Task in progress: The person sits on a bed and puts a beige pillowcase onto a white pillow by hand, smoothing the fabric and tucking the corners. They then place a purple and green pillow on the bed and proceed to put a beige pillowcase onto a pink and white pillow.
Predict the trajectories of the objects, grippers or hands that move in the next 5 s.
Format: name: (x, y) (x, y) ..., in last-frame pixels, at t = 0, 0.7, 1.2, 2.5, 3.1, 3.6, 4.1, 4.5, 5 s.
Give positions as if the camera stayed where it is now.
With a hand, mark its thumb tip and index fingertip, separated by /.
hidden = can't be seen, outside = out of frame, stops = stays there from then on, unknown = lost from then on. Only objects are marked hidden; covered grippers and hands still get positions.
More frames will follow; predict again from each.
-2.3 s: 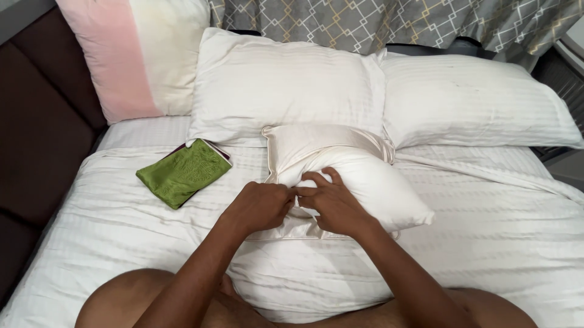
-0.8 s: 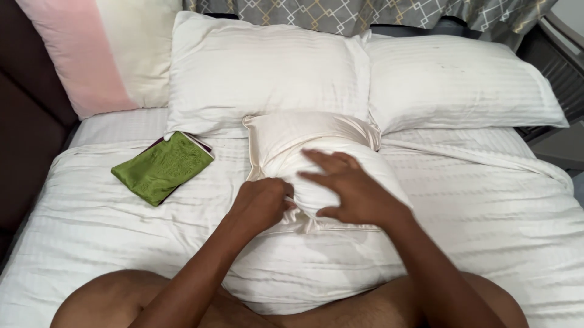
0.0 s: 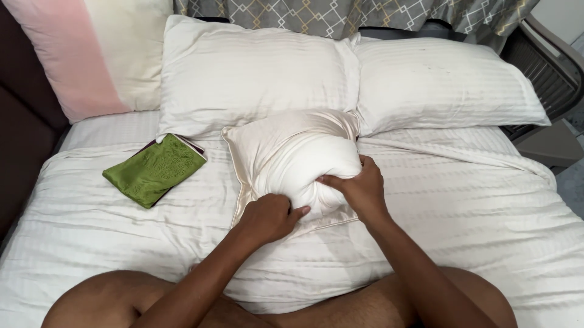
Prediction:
white cushion insert: (313, 171) (313, 175) (304, 176) (305, 172) (305, 178) (310, 156) (308, 162) (309, 154) (307, 160)
purple and green cushion cover with beige back: (290, 169) (288, 173) (288, 179) (296, 179) (299, 181) (305, 172) (304, 179) stops
left hand: (308, 212)/(280, 224) (328, 250)/(316, 222) (336, 233)/(331, 217) (335, 215)/(325, 213) (337, 212)/(328, 206) (316, 193)/(282, 190) (311, 199)/(296, 186) (303, 180)/(290, 174) (271, 185)/(260, 172)
right hand: (319, 178)/(347, 159) (330, 175)/(331, 168) (315, 187)/(328, 173) (358, 191)/(337, 185) (342, 199)/(358, 204) (353, 165)/(361, 168) (349, 179)/(353, 176) (347, 169)/(348, 164) (354, 172)/(358, 167)

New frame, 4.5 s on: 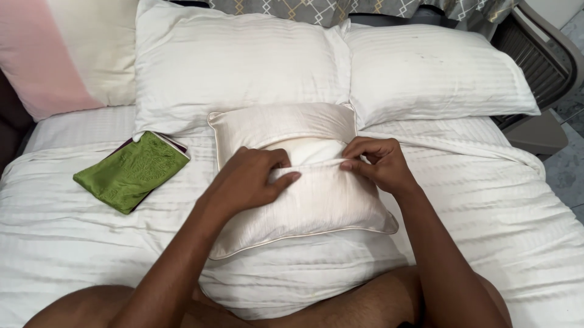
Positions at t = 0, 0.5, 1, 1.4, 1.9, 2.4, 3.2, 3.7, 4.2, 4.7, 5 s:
white cushion insert: (303, 153) (301, 159) (305, 162) (310, 163) (294, 166) (292, 172) (289, 181) (314, 181) (309, 183) (305, 182) (302, 173)
purple and green cushion cover with beige back: (296, 175) (297, 176) (301, 179) (304, 180) (303, 178) (309, 180) stops
left hand: (297, 182)/(283, 174) (263, 187)/(251, 172) (249, 182)/(238, 173) (251, 182)/(243, 174) (371, 195)/(357, 182) (366, 208)/(354, 203) (358, 202)/(357, 188) (370, 216)/(377, 197) (365, 212)/(372, 199) (363, 195)/(364, 193) (352, 172)/(347, 172)
right hand: (344, 168)/(345, 163) (350, 171)/(354, 166) (378, 173)/(376, 171) (372, 175)/(374, 172) (379, 182)/(377, 176) (379, 188)/(383, 187) (382, 180)/(384, 178) (384, 186)/(384, 184) (384, 187)/(382, 183) (386, 183)/(385, 181) (380, 175)/(376, 169)

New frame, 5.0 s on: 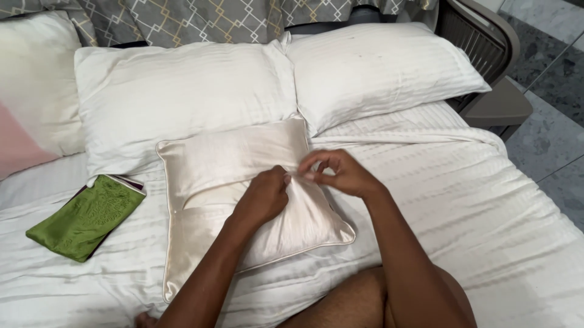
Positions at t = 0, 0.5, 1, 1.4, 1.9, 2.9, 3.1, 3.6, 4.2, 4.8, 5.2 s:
white cushion insert: (233, 194) (253, 194) (235, 212) hidden hidden hidden hidden hidden hidden hidden hidden
purple and green cushion cover with beige back: (246, 200) (248, 203) (235, 209) (229, 211) (233, 207) (234, 210) (238, 209) (233, 205) (241, 208) (228, 206) (236, 205)
left hand: (286, 183)/(283, 184) (251, 216)/(236, 212) (239, 231)/(229, 238) (219, 222)/(205, 217) (217, 198)/(205, 202) (215, 210)/(202, 213) (209, 209)/(197, 220) (201, 214)/(198, 202) (211, 206)/(191, 229) (189, 189)/(178, 217) (176, 181)/(178, 206)
right hand: (307, 182)/(304, 177) (293, 197)/(308, 195) (234, 220)/(223, 178) (236, 204)/(229, 182) (243, 215)/(240, 202) (279, 196)/(288, 198) (286, 190)/(296, 190) (288, 186)/(291, 185) (291, 187)/(296, 189) (260, 174)/(270, 173) (274, 165)/(289, 169)

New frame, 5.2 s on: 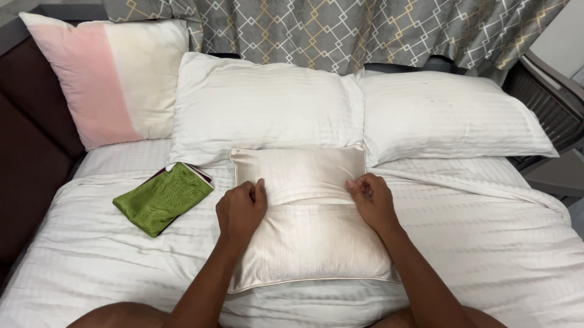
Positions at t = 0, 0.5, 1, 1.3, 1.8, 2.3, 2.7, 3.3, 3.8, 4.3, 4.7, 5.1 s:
purple and green cushion cover with beige back: (307, 214) (305, 211) (334, 205) (401, 199) (248, 221) (276, 217) (316, 221) (318, 218) (322, 216) (322, 218) stops
left hand: (262, 181)/(256, 204) (246, 184)/(239, 192) (251, 176)/(263, 196) (289, 171)/(300, 171) (191, 163)/(195, 181) (213, 177)/(204, 198) (257, 190)/(250, 211) (331, 201)/(333, 177) (255, 183)/(235, 173) (325, 200)/(320, 174) (274, 185)/(254, 169) (305, 181)/(330, 218)
right hand: (346, 185)/(358, 192) (365, 177)/(363, 193) (376, 175)/(389, 179) (418, 158)/(424, 164) (319, 206)/(313, 201) (345, 184)/(333, 197) (379, 181)/(380, 200) (322, 201)/(327, 173) (377, 180)/(387, 174) (337, 194)/(350, 171) (373, 183)/(379, 172) (358, 172)/(339, 205)

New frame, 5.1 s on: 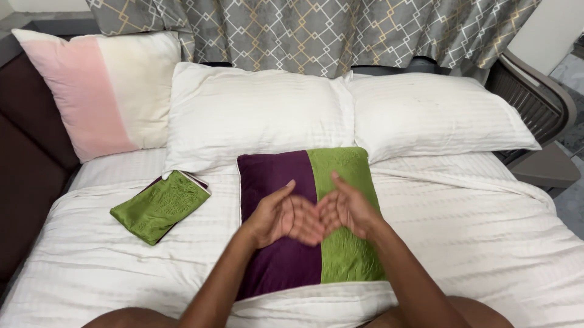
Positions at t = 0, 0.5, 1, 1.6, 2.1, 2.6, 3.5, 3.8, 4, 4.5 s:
purple and green cushion cover with beige back: (310, 219) (307, 215) (305, 218) (307, 220) (308, 216) (325, 162) (326, 79) (327, 76) (364, 103) (364, 103)
left hand: (289, 181)/(315, 215) (242, 178)/(237, 201) (304, 192)/(301, 171) (244, 178)/(226, 185) (268, 192)/(248, 201) (282, 151)/(249, 138) (299, 61)/(269, 54) (264, 64)/(251, 64) (207, 60)/(200, 60) (58, 54)/(27, 42)
right hand: (341, 170)/(324, 203) (363, 177)/(379, 209) (307, 183)/(311, 164) (365, 174)/(367, 175) (350, 192)/(366, 175) (381, 148)/(404, 124) (365, 55)/(377, 44) (335, 45)/(343, 31) (273, 38)/(280, 22) (139, 35)/(156, 20)

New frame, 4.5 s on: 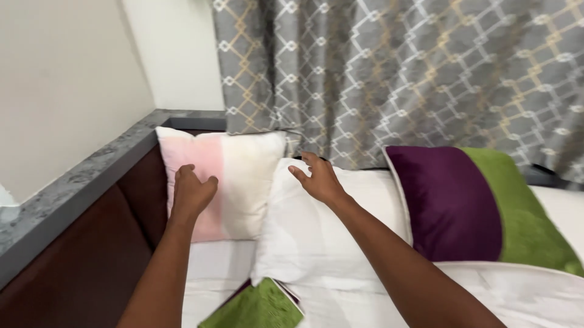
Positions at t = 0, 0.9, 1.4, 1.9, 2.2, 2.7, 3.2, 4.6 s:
pink and white pillow: (222, 185) (239, 217) (366, 324) outside outside outside outside outside
left hand: (214, 180)/(191, 168) (220, 190)/(189, 192) (333, 263)/(296, 275) outside outside outside outside outside
right hand: (290, 171)/(303, 155) (282, 193)/(292, 175) (443, 282)/(456, 236) outside outside outside outside outside

